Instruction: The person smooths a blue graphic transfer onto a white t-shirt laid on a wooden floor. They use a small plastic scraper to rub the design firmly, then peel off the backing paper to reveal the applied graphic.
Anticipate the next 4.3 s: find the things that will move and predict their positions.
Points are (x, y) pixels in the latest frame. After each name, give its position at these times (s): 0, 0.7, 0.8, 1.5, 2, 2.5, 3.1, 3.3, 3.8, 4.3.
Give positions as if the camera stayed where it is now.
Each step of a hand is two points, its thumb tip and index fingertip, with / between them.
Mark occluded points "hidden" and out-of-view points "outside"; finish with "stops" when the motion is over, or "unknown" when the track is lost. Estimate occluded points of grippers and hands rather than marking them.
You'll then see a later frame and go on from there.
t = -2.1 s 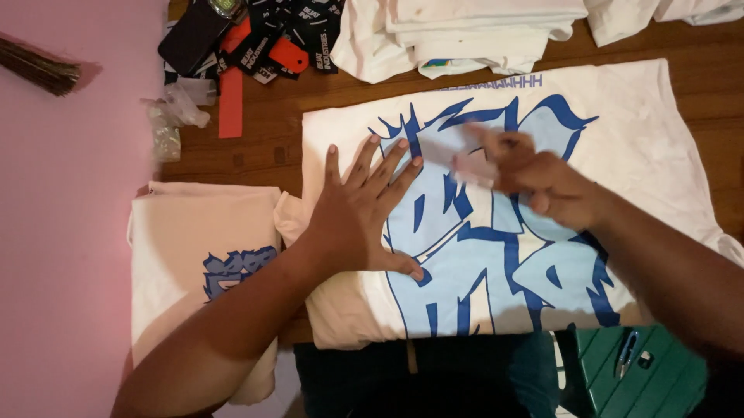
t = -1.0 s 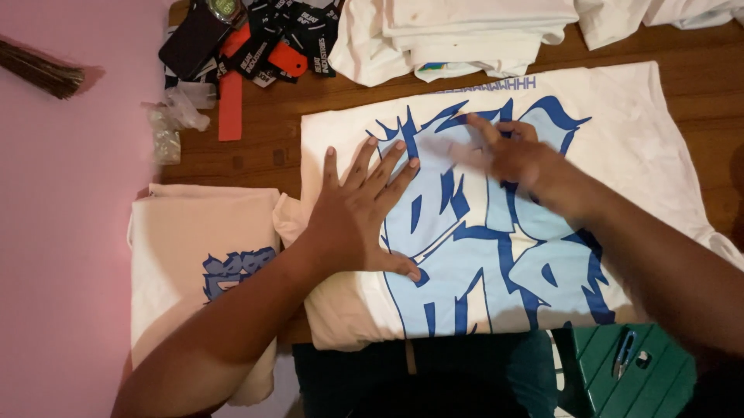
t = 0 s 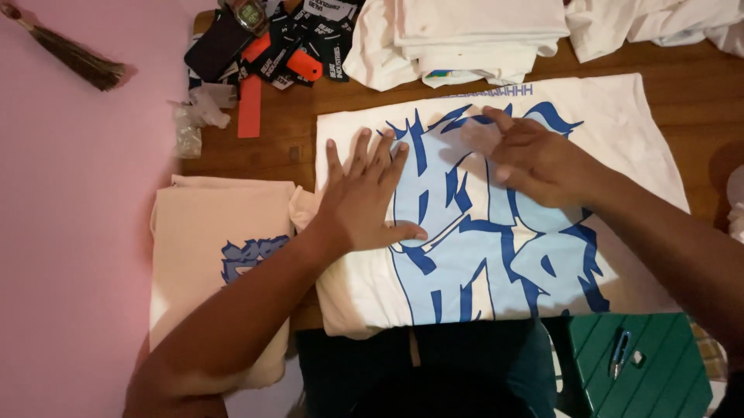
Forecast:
loop of clear adhesive tape: (477, 138) (418, 197) (417, 197) (412, 205) (407, 200) (465, 118) (412, 146) (408, 152) (407, 157) (405, 173)
left hand: (428, 231)/(408, 147) (421, 232)/(406, 145) (421, 232)/(406, 144) (421, 238)/(406, 145) (421, 240)/(398, 141) (426, 245)/(402, 146) (414, 207)/(383, 125) stops
right hand: (497, 171)/(489, 177) (439, 243)/(427, 213) (440, 240)/(423, 214) (441, 253)/(415, 221) (432, 244)/(408, 210) (456, 187)/(456, 144) (412, 198)/(419, 171) (419, 198)/(402, 163) (415, 207)/(405, 168) (419, 219)/(399, 185)

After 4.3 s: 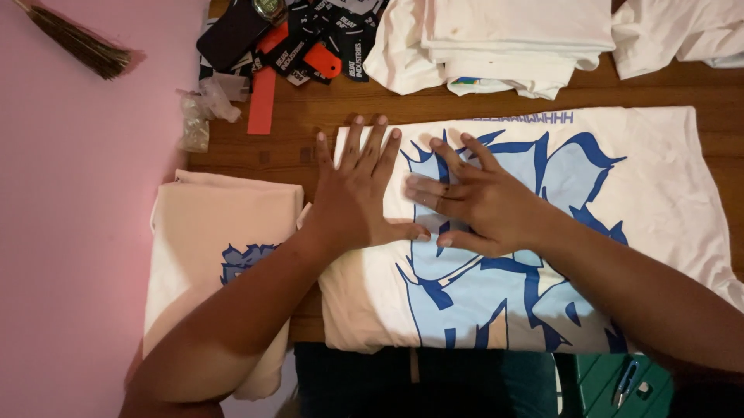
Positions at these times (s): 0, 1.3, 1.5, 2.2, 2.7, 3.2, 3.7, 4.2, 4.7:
loop of clear adhesive tape: (421, 190) (444, 144) (461, 119) (445, 143) (455, 127) (458, 147) (420, 136) (415, 143) (406, 156)
left hand: (427, 229)/(398, 134) (439, 235)/(414, 146) (438, 236)/(413, 147) (439, 236)/(412, 148) (439, 237)/(412, 149) (429, 213)/(399, 138) (424, 210)/(391, 135) stops
right hand: (433, 243)/(413, 202) (450, 188)/(440, 152) (466, 174)/(453, 146) (427, 194)/(435, 141) (451, 162)/(444, 142) (455, 194)/(448, 161) (411, 200)/(423, 154) (416, 205)/(420, 158) (413, 219)/(401, 162)

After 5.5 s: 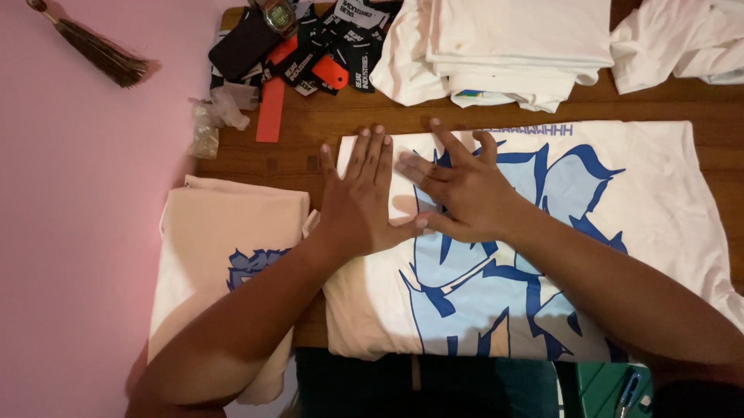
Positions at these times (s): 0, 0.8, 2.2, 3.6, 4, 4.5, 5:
loop of clear adhesive tape: (410, 166) (434, 138) (415, 160) (431, 137) (420, 153) (414, 164) (410, 160)
right hand: (413, 218)/(411, 176) (445, 183)/(427, 169) (419, 197)/(417, 175) (437, 182)/(430, 161) (423, 191)/(421, 169) (414, 208)/(406, 172) (409, 209)/(404, 169)

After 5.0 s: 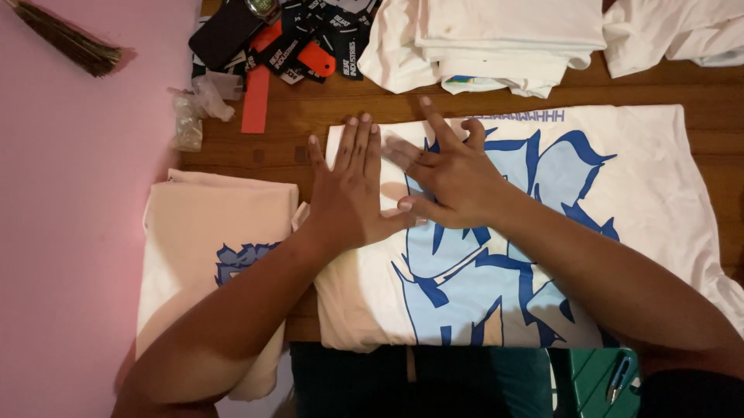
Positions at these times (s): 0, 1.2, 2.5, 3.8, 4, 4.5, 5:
loop of clear adhesive tape: (399, 152) (397, 157) (411, 138) (410, 148) (420, 123) (405, 150) (414, 144)
right hand: (399, 202)/(393, 161) (408, 199)/(388, 152) (430, 169)/(412, 169) (412, 189)/(398, 146) (444, 146)/(426, 147) (413, 159)/(395, 138) (423, 162)/(413, 148)

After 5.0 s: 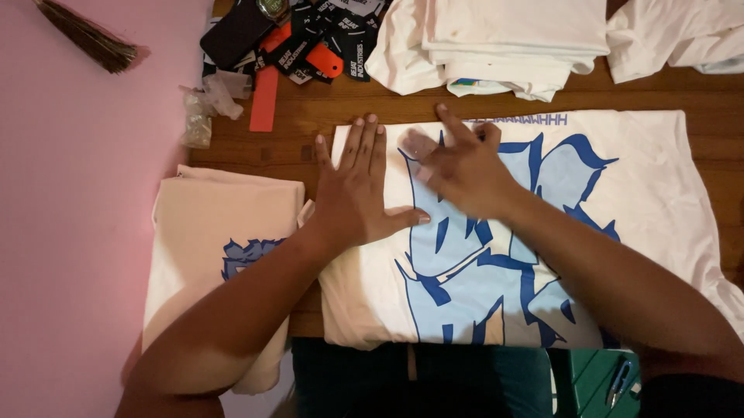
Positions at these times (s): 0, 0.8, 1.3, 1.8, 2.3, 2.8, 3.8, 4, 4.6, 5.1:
loop of clear adhesive tape: (418, 145) (418, 144) (417, 136) (424, 124) (425, 122) (430, 117) (430, 116) (418, 136) (410, 147) (419, 139)
right hand: (427, 162)/(417, 149) (422, 179)/(413, 155) (427, 173)/(414, 160) (433, 159)/(411, 137) (437, 162)/(416, 149) (440, 160)/(425, 157) (433, 161)/(423, 147) (424, 179)/(424, 169) (421, 188)/(413, 164) (422, 181)/(416, 161)

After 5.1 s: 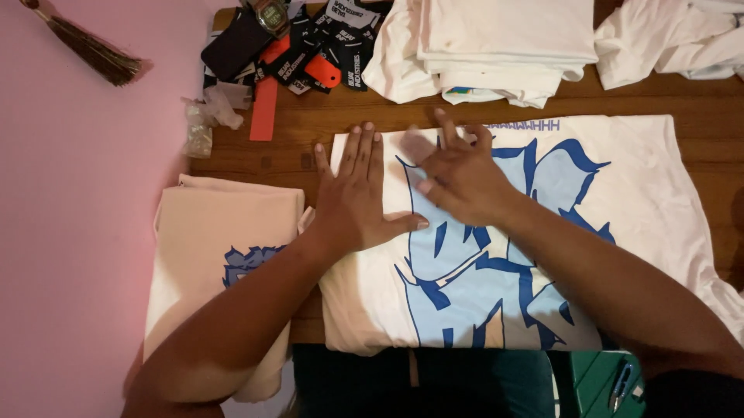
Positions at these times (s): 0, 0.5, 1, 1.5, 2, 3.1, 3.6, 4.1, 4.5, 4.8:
loop of clear adhesive tape: (416, 146) (460, 95) (549, 53) (443, 148) (437, 157) (432, 161) (440, 150) (454, 156) (462, 138) (456, 153)
left hand: (423, 217)/(381, 138) (428, 217)/(380, 134) (440, 237)/(414, 154) stops
right hand: (420, 188)/(414, 168) (492, 102)/(446, 91) (577, 90)/(541, 71) (446, 194)/(436, 150) (440, 207)/(431, 164) (436, 214)/(426, 167) (437, 199)/(433, 154) (468, 194)/(450, 153) (472, 153)/(466, 121) (459, 209)/(454, 166)

